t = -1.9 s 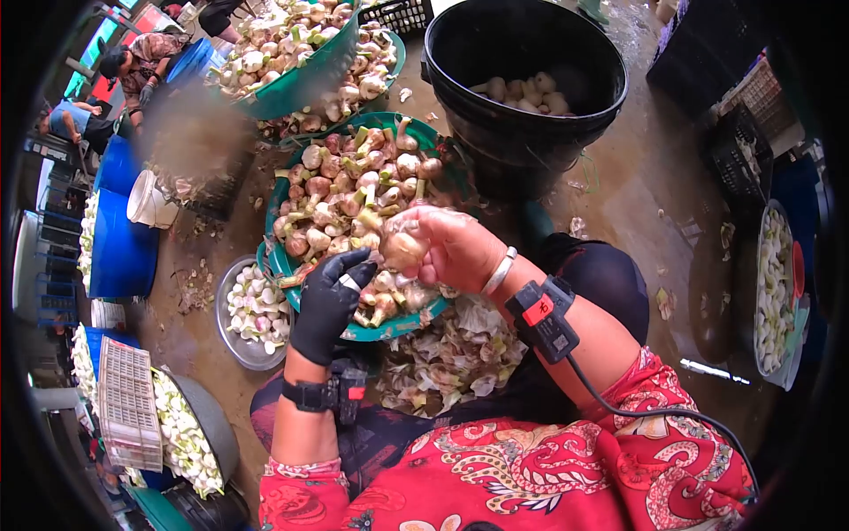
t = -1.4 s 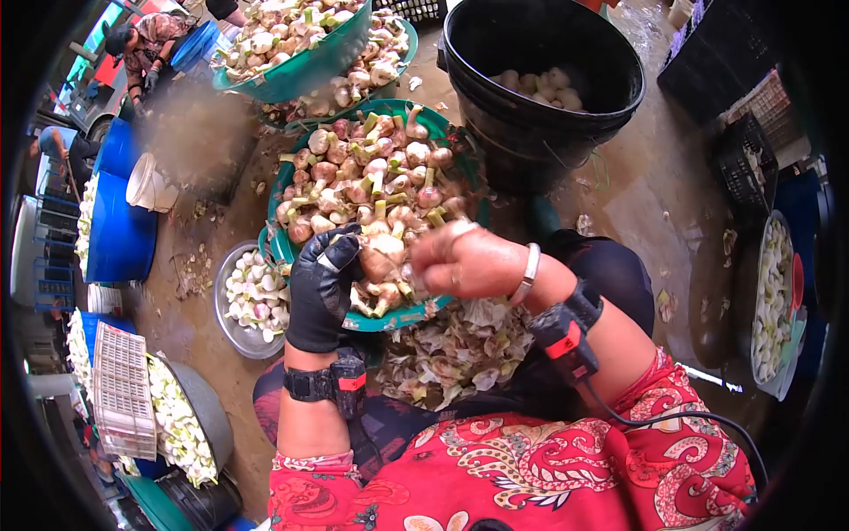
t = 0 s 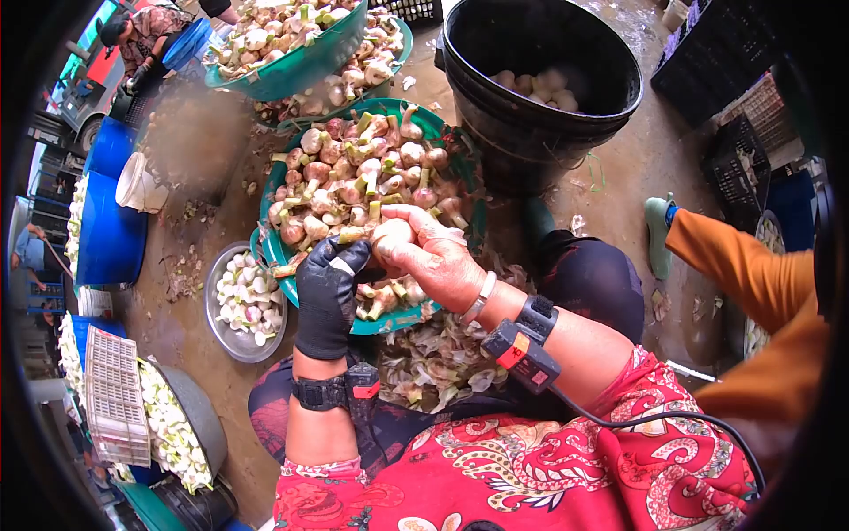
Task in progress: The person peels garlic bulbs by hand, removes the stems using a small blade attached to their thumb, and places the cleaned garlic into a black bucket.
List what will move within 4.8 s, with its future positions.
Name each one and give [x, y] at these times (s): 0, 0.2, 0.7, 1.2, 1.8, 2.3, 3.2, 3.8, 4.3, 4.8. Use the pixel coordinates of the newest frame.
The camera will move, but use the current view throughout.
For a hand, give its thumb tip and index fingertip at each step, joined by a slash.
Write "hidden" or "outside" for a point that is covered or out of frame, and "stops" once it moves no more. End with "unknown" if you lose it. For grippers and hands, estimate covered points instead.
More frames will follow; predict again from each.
garlic bulb with thin stem: [390, 239] [388, 235] [396, 261] [400, 267] [322, 243] [387, 256] [358, 246] [566, 65] hidden hidden
large garlic bulb with thick green stem: hidden hidden hidden hidden hidden hidden hidden hidden [429, 225] [391, 240]
left hand: [362, 247]/[369, 239] [361, 248]/[370, 243] [363, 273]/[366, 260] [370, 272]/[369, 247] [295, 251]/[310, 236] [364, 253]/[364, 234] [314, 231]/[337, 224] [434, 228]/[425, 221] [406, 207]/[424, 214] [360, 247]/[369, 240]
right hand: [387, 246]/[386, 214] [386, 244]/[386, 205] [394, 247]/[387, 260] [396, 251]/[383, 248] [417, 336]/[410, 328] [393, 268]/[390, 235] [476, 313]/[470, 305] [498, 188]/[496, 181] [441, 241]/[456, 170] [378, 269]/[389, 214]

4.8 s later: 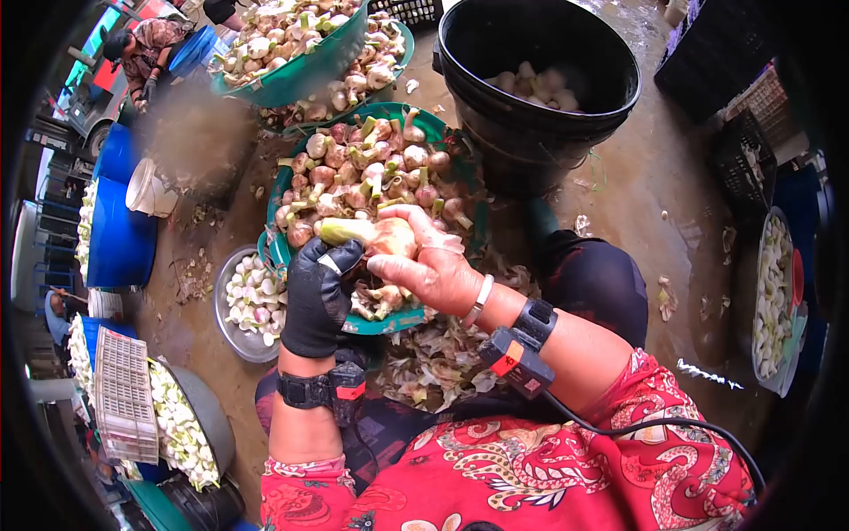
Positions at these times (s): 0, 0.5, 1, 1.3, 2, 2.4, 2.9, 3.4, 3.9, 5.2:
large garlic bulb with thick green stem: [389, 242] [399, 250] [394, 232] [404, 241] [417, 265] [407, 238] [381, 236] [550, 77] hidden hidden
small pinkish garlic bulb: hidden hidden hidden hidden hidden hidden hidden hidden [432, 224] [379, 239]
left hand: [356, 248]/[365, 241] [357, 253]/[360, 238] [362, 260]/[372, 243] [370, 257]/[375, 244] [339, 259]/[342, 237] [372, 255]/[364, 217] [347, 243]/[356, 227] [432, 245]/[425, 236] [419, 231]/[424, 225] [358, 251]/[366, 238]
right hand: [372, 269]/[384, 216] [395, 219]/[372, 241] [379, 241]/[387, 207] [405, 204]/[387, 232] [427, 237]/[373, 266] [398, 248]/[393, 206] [470, 328]/[468, 322] [469, 318]/[469, 309] [453, 261]/[448, 209] [376, 248]/[373, 220]

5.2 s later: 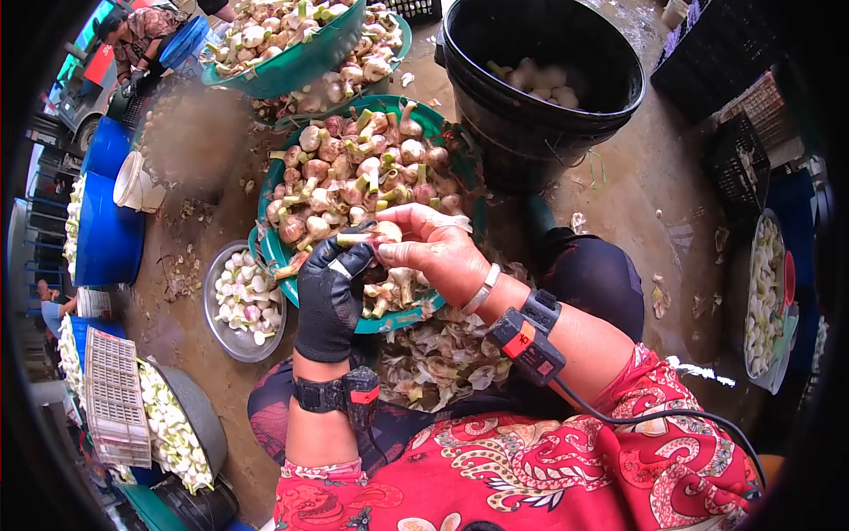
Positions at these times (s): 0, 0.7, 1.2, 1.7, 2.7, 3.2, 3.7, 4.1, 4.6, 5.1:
small pinkish garlic bulb: [385, 236] [391, 262] [351, 243] [407, 259] hidden hidden hidden hidden hidden hidden
white garlic bulb with long stem: hidden hidden hidden hidden hidden [403, 257] [394, 245] [395, 240] [397, 267] [409, 257]
left hand: [362, 250]/[370, 235] [364, 267]/[369, 243] [329, 251]/[340, 237] [385, 259]/[390, 246] [368, 279]/[364, 272] [389, 262]/[392, 257] [366, 249]/[371, 228] [352, 253]/[360, 240] [364, 273]/[369, 259] [364, 272]/[365, 243]
right hand: [382, 246]/[377, 216] [391, 242]/[385, 245] [451, 310]/[451, 300] [413, 268]/[422, 256] [453, 288]/[449, 280] [453, 245]/[452, 223] [384, 277]/[378, 216] [388, 239]/[382, 209] [394, 236]/[382, 263] [409, 238]/[394, 242]

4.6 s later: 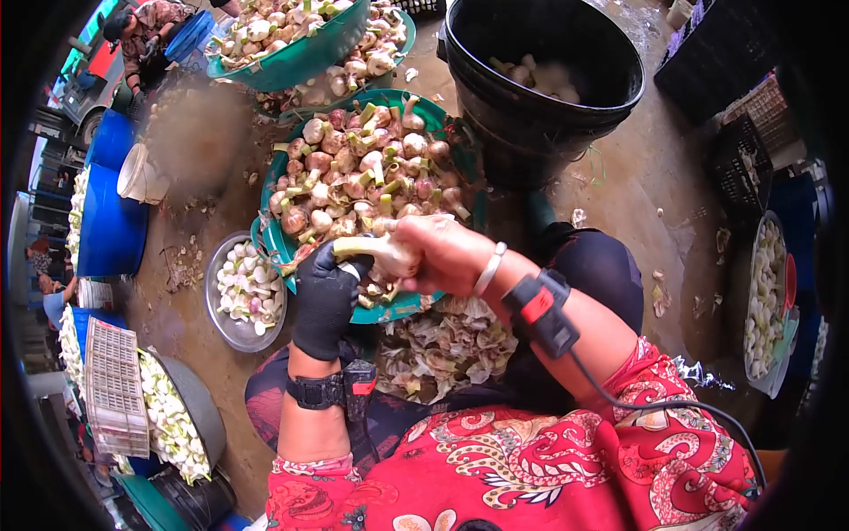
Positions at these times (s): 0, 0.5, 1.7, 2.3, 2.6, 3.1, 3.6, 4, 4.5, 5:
white garlic bulb with long stem: [395, 254] [407, 244] [401, 226] [393, 213] [374, 184] hidden hidden hidden hidden hidden
pale garlic bulb with stem: hidden hidden hidden hidden hidden hidden [419, 219] [428, 210] [401, 224] [398, 219]
left hand: [363, 260]/[368, 246] [362, 258]/[364, 230] [375, 240]/[378, 219] [367, 244]/[368, 218] [341, 197]/[353, 177] [439, 268]/[433, 246] [400, 222]/[410, 215] [393, 267]/[387, 240] [374, 240]/[380, 224] [361, 237]/[371, 227]
right hand: [392, 222]/[381, 249] [406, 224]/[393, 229] [423, 223]/[427, 216] [445, 213]/[438, 218] [450, 263]/[440, 268] [489, 192]/[480, 181] [434, 243]/[440, 180] [434, 214]/[417, 189] [416, 208]/[395, 197] [412, 206]/[388, 201]

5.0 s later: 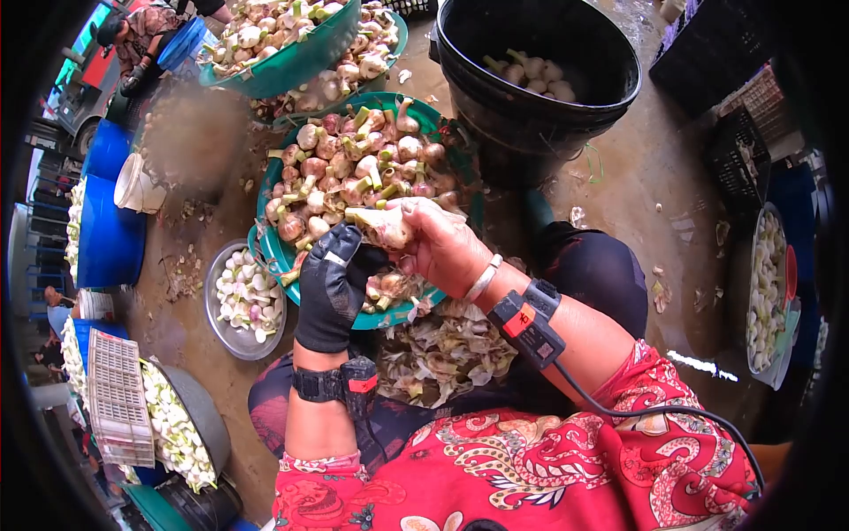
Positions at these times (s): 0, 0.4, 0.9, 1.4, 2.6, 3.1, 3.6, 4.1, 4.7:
pale garlic bulb with stem: [393, 227] [391, 234] [396, 294] [397, 263] hidden hidden hidden hidden hidden
large round garlic bulb: hidden hidden hidden hidden hidden [384, 268] [374, 242] [388, 235] [391, 226]
left hand: [356, 246]/[367, 235] [365, 251]/[375, 231] [369, 269]/[368, 237] [365, 256]/[372, 247] [400, 204]/[400, 179] [381, 279]/[371, 264] [351, 267]/[350, 237] [359, 246]/[363, 223] [349, 254]/[350, 234]
right hand: [406, 213]/[383, 208] [386, 250]/[378, 202] [387, 272]/[379, 294] [393, 236]/[395, 231] [459, 270]/[464, 270] [461, 260]/[451, 246] [411, 262]/[411, 258] [383, 273]/[374, 208] [371, 252]/[364, 210]

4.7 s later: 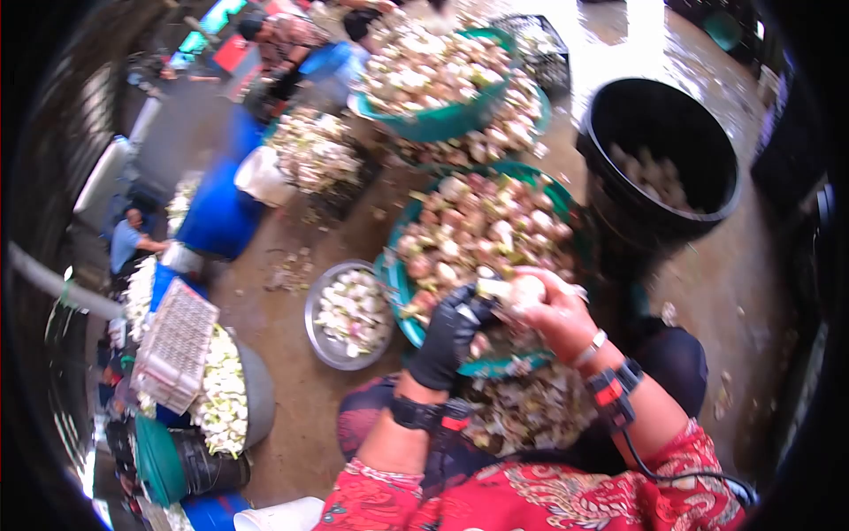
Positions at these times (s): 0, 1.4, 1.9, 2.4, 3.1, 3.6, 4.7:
large round garlic bulb: [525, 292] [520, 287] [499, 280] [658, 181] stops
small reddish-brown garlic bulb: hidden hidden hidden hidden [527, 292] [557, 285] [531, 289]
left hand: [495, 308]/[499, 292] [505, 309]/[504, 276] [488, 295]/[493, 282] [514, 324]/[510, 306] [518, 304]/[515, 302] [506, 317]/[508, 308] [502, 308]/[506, 289]
right hand: [517, 311]/[515, 275] [528, 292]/[536, 260] [541, 380]/[547, 371] [583, 285]/[588, 270] [569, 297]/[570, 267] [545, 306]/[545, 268] [522, 310]/[524, 270]

